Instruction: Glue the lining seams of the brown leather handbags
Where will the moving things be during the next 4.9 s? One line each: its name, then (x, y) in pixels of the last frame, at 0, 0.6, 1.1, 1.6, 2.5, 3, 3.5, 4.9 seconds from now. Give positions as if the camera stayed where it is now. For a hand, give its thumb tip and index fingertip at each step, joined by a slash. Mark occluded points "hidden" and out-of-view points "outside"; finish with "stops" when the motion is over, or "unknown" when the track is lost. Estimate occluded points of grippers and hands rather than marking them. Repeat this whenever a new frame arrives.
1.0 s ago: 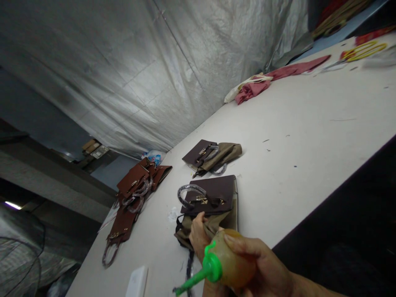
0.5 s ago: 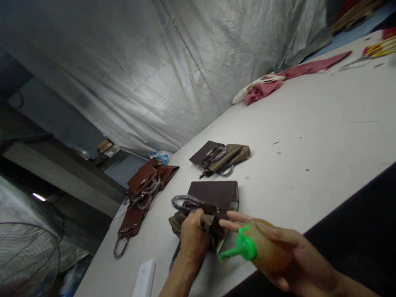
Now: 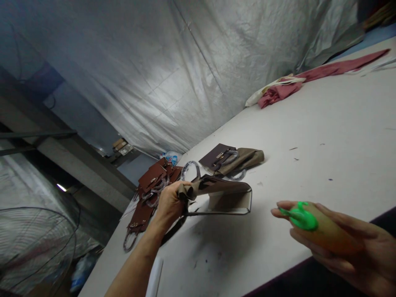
glue bottle with green nozzle: (325, 230) (345, 226) hidden hidden (324, 202) (320, 209) (316, 209) (326, 247)
dark brown leather handbag with olive lining: (213, 196) (212, 191) (209, 193) (220, 223) (238, 237) (239, 238) (240, 241) (240, 244)
left hand: (190, 191)/(194, 190) (203, 185)/(198, 182) (187, 187)/(189, 185) (213, 189)/(211, 192) (253, 198)/(252, 199) stops
right hand: (311, 215)/(285, 205) (334, 217)/(312, 204) unknown

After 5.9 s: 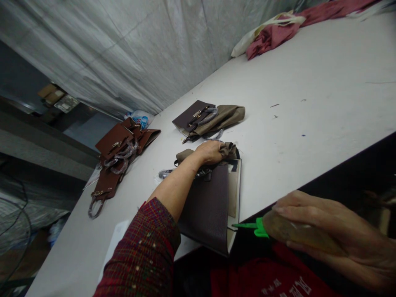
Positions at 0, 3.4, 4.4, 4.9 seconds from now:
glue bottle with green nozzle: (296, 231) (350, 180) (309, 177) (314, 189)
dark brown leather handbag with olive lining: (210, 198) (221, 174) (219, 170) (219, 169)
left hand: (226, 156)/(225, 156) (201, 152)/(214, 150) (203, 141)/(212, 140) (204, 140)/(212, 139)
right hand: (292, 235)/(276, 217) (331, 180)/(328, 164) (297, 181)/(295, 171) (302, 191)/(298, 183)

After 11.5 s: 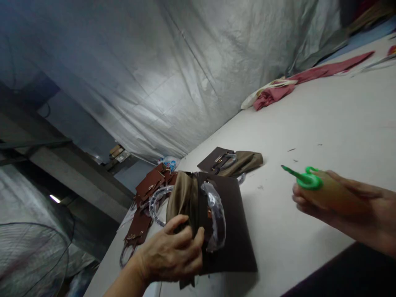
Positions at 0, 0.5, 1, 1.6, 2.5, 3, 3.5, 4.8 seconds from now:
glue bottle with green nozzle: (331, 193) (276, 152) (250, 149) (251, 164) (227, 178) (217, 184) (265, 177) hidden
dark brown leather handbag with olive lining: (212, 221) (232, 210) (230, 204) (225, 215) (226, 216) (225, 218) (221, 207) (212, 222)
right hand: (328, 176)/(315, 173) (262, 135)/(254, 153) (237, 134)/(230, 147) (243, 147)/(233, 158) unknown

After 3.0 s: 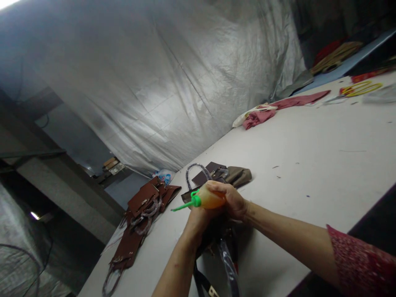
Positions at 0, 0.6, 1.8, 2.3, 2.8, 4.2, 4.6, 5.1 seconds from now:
glue bottle with green nozzle: (209, 198) (250, 192) hidden hidden (232, 220) (297, 210) (294, 215) (294, 217)
dark brown leather handbag with olive lining: (217, 231) (213, 221) (205, 236) (206, 232) (200, 222) (239, 264) (242, 270) (242, 267)
left hand: (222, 206)/(217, 194) (205, 213)/(205, 217) (220, 220)/(197, 203) (213, 225)/(196, 211) (185, 219)/(185, 216) (243, 214)/(244, 216) stops
right hand: (208, 187)/(207, 188) (241, 179)/(234, 183) unknown

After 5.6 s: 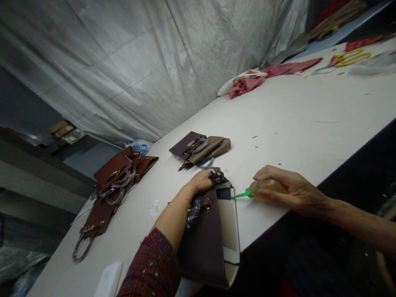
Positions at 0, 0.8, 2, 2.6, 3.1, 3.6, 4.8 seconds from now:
glue bottle with green nozzle: (267, 191) (273, 217) (282, 238) (284, 249) (275, 228) (260, 201) (262, 203)
dark brown leather handbag with olive lining: (209, 229) (211, 230) (210, 231) (209, 231) (193, 226) (191, 210) (192, 217)
left hand: (217, 182)/(216, 186) (217, 182)/(217, 185) (219, 182)/(218, 185) (213, 182)/(214, 183) (182, 171)/(186, 173) (182, 187)/(186, 191) (187, 194)/(192, 196)
right hand: (261, 193)/(257, 186) (269, 219)/(262, 210) (278, 246)/(269, 234) (273, 245)/(269, 237) (265, 228)/(261, 217) (251, 201)/(251, 195) (254, 202)/(252, 196)

